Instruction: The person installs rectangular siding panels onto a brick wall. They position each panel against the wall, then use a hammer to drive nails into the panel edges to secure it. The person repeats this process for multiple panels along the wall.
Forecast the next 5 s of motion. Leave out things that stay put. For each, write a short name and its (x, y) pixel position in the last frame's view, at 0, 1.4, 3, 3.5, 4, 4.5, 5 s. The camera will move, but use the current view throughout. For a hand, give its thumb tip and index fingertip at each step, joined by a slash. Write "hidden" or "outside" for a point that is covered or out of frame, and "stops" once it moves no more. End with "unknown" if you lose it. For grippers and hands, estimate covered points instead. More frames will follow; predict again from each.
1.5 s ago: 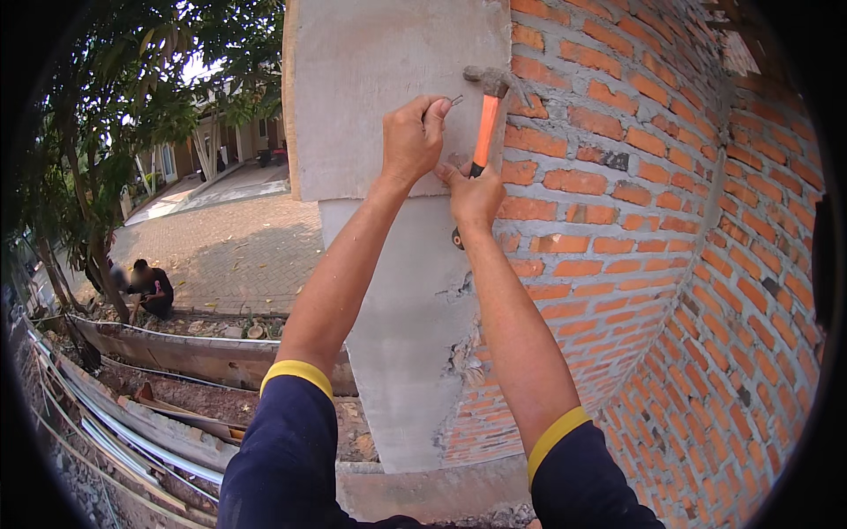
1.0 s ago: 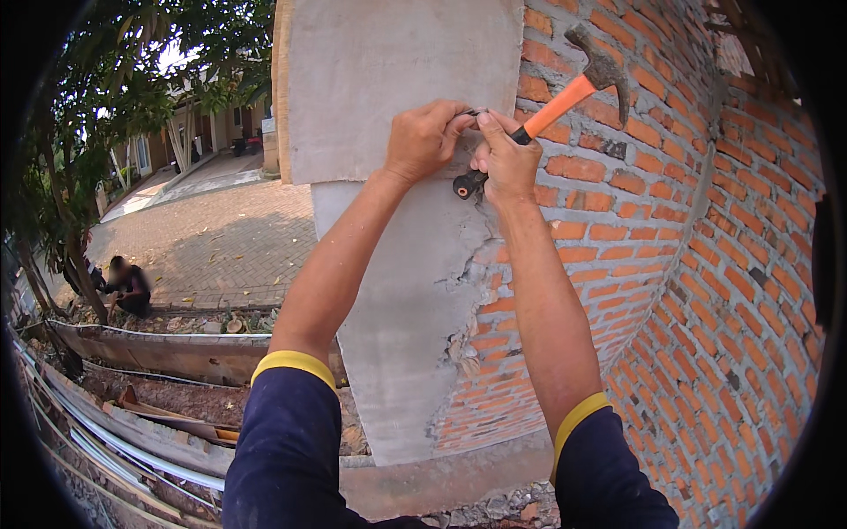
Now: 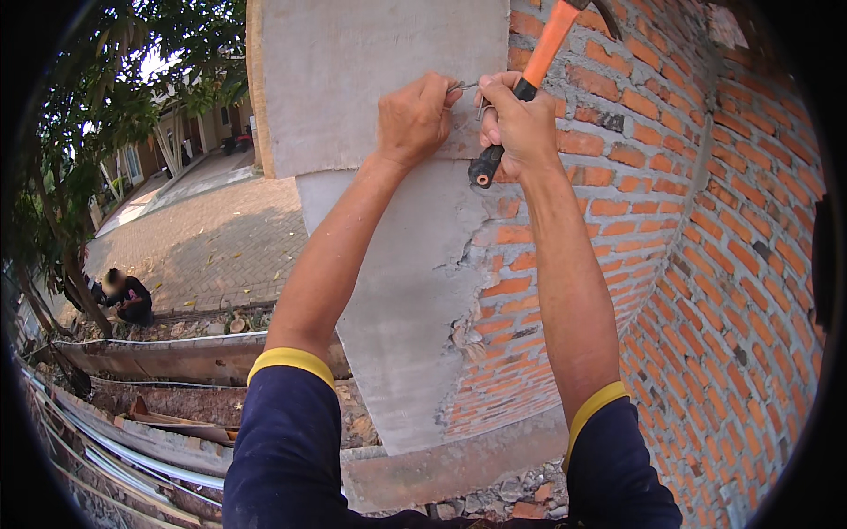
claw hammer with orange and black handle: (540, 63) (523, 138) (544, 184) (509, 196) (496, 191) stops
small metal nail: (462, 86) (454, 92) (452, 86) (451, 81) (449, 48) (452, 39) (451, 21)
left hand: (454, 92)/(451, 88) (452, 100)/(463, 71) (444, 92)/(450, 89) (445, 85)/(447, 83) (450, 52)/(448, 51) (451, 42)/(448, 39) (447, 25)/(448, 23)
right hand: (486, 82)/(486, 92) (486, 107)/(481, 107) (538, 218)/(541, 214) (508, 226)/(517, 218) (493, 228)/(518, 205) stops

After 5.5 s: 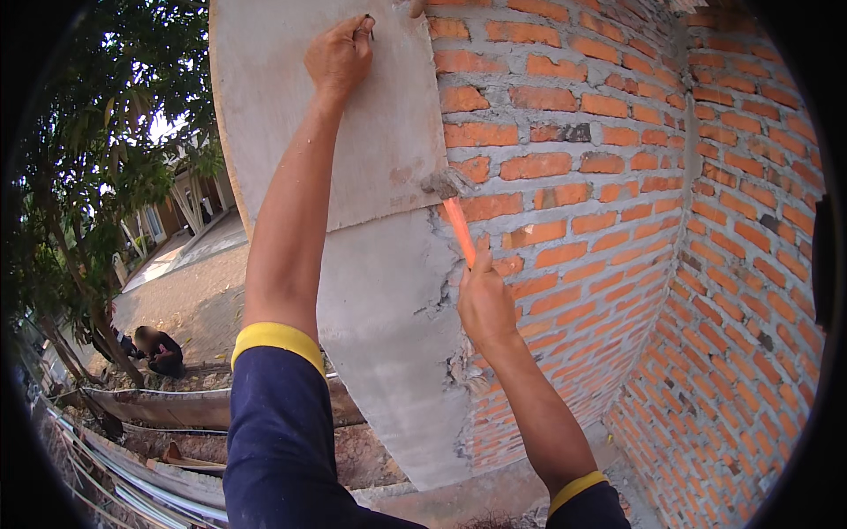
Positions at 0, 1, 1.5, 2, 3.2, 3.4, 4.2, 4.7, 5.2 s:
claw hammer with orange and black handle: (466, 243) (457, 247) (456, 245) (458, 244) (477, 61) (498, 37) (508, 20) (509, 9) (466, 53)
small metal nail: (368, 21) (406, 23) (411, 22) (413, 22) (412, 27) (418, 22) stops
left hand: (367, 22)/(368, 19) (406, 19)/(401, 13) (412, 23)/(406, 19) (412, 25)/(410, 20) (412, 29)/(411, 22) (411, 31)/(412, 24) (406, 38)/(413, 31) stops
right hand: (465, 269)/(487, 245) (454, 277)/(467, 273) (454, 275)/(468, 271) (458, 276)/(472, 269) (480, 86)/(497, 80) (489, 69)/(506, 64) (492, 53)/(509, 55) (496, 43)/(510, 42) (472, 74)/(486, 70)

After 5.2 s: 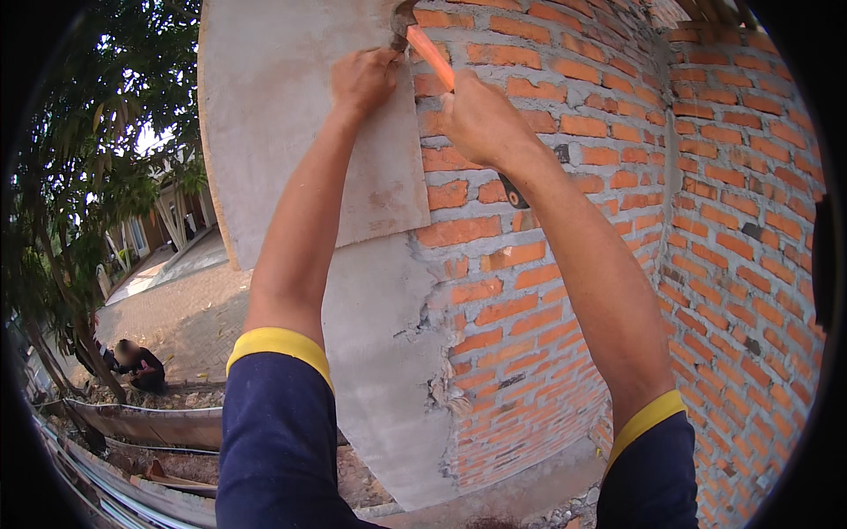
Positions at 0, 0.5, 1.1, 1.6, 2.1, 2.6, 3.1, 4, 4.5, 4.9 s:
claw hammer with orange and black handle: (446, 77) (514, 140) (515, 328) (523, 395) (488, 495) (525, 182) (437, 50) (439, 53) (446, 36) (457, 49)
small metal nail: (402, 49) (403, 50) (394, 50) (385, 57) (391, 51) stops
left hand: (390, 62)/(397, 55) (397, 57)/(394, 56) (385, 61)/(391, 60) (383, 66)/(379, 69) (386, 65)/(390, 62) (391, 65)/(399, 57) stops
right hand: (451, 98)/(465, 94) (502, 167)/(516, 175) (508, 356)/(513, 360) (514, 418)/(519, 417) (470, 512)/(470, 508) (528, 240)/(542, 188) (447, 83)/(467, 80) (441, 85)/(463, 76) (442, 72)/(463, 66) (463, 94)/(485, 88)

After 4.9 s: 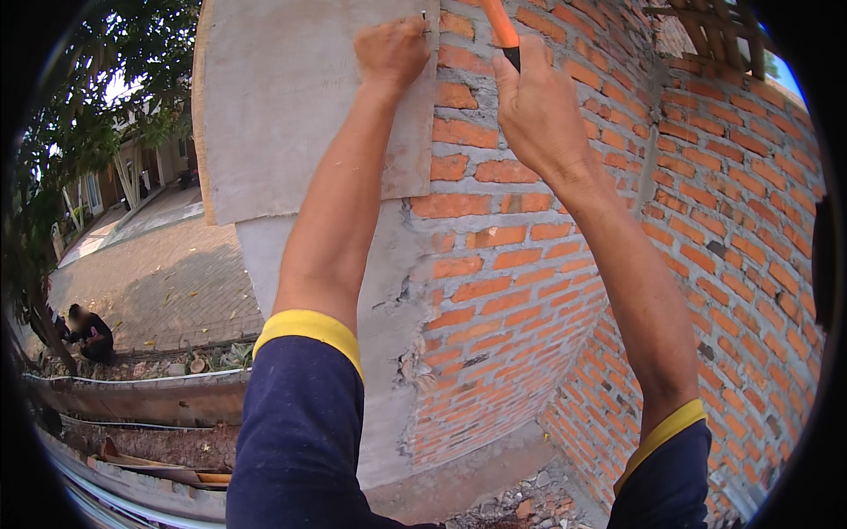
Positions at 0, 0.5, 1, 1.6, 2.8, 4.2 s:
claw hammer with orange and black handle: (504, 29) (446, 130) (455, 123) (507, 67) (503, 31) (491, 48)
left hand: (410, 33)/(420, 30) (413, 28)/(415, 22) (406, 106)/(425, 84) (408, 103)/(425, 81) (410, 101)/(426, 78) (405, 109)/(422, 85)
right hand: (502, 72)/(519, 72) (395, 158)/(432, 160) (416, 160)/(437, 155) (513, 114)/(518, 89) (508, 73)/(520, 72) (498, 86)/(514, 88)

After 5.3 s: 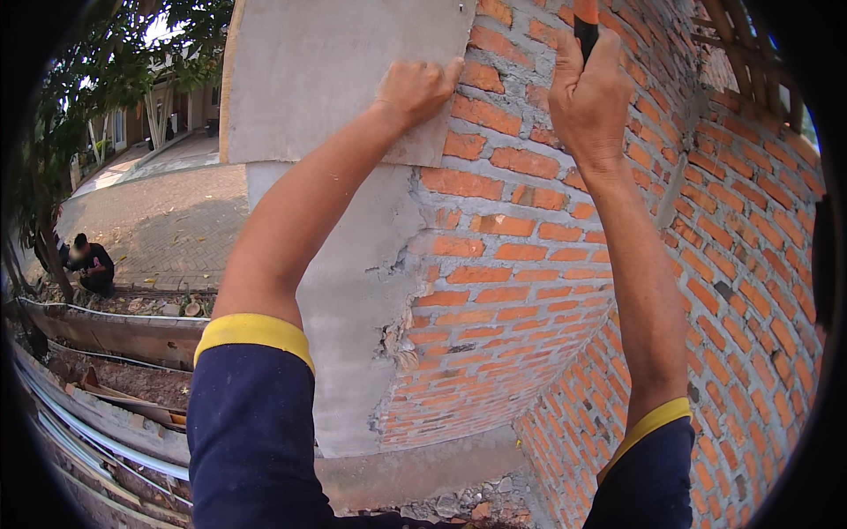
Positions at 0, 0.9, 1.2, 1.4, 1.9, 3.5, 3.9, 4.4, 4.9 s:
claw hammer with orange and black handle: (585, 16) (542, 45) (537, 32) (520, 57) (522, 65) (487, 384) (496, 415) (504, 397) (490, 375)
small metal nail: hidden hidden hidden hidden hidden hidden (454, 449) (446, 422) (430, 290)
left hand: (434, 77)/(455, 55) (432, 82)/(453, 60) (435, 80)/(455, 57) (435, 81)/(456, 60) (436, 82)/(455, 62) (446, 392)/(457, 378) (451, 452)/(450, 447) (451, 432)/(452, 428) (425, 298)/(429, 292)
right hand: (558, 43)/(575, 51) (535, 81)/(553, 93) (530, 71)/(546, 81) (522, 87)/(539, 97) (520, 92)/(537, 103) (445, 410)/(446, 408) (464, 447)/(469, 449) (458, 422)/(458, 426) (447, 390)/(449, 395)

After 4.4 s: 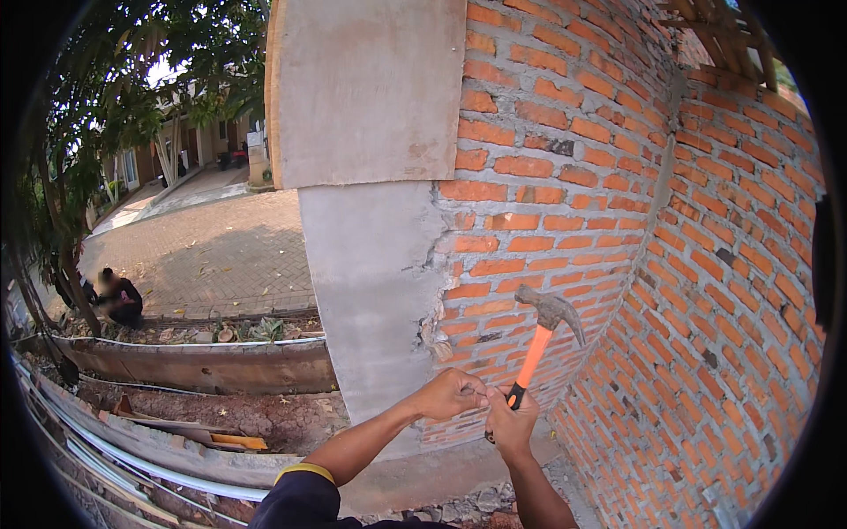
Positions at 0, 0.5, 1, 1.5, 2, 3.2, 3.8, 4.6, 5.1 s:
claw hammer with orange and black handle: (528, 365) (514, 347) (500, 352) (508, 349) (511, 372) (430, 258) (438, 250) hidden hidden
small metal nail: (480, 393) (456, 279) (458, 132) (450, 131) (423, 132) (171, 377) (254, 361) (354, 335) hidden
left hand: (486, 400)/(486, 399) (453, 285)/(456, 281) (457, 136)/(458, 132) (447, 135)/(446, 132) (424, 138)/(424, 132) (176, 369)/(180, 374) (199, 433)/(206, 436) (357, 332)/(361, 335) (358, 351)/(362, 351)
right hand: (491, 391)/(491, 395) (479, 364)/(481, 369) (472, 373)/(473, 379) (486, 368)/(487, 372) (489, 392)/(489, 396) (407, 269)/(430, 268) (416, 258)/(439, 267) (424, 322)/(439, 330) (408, 351)/(421, 356)

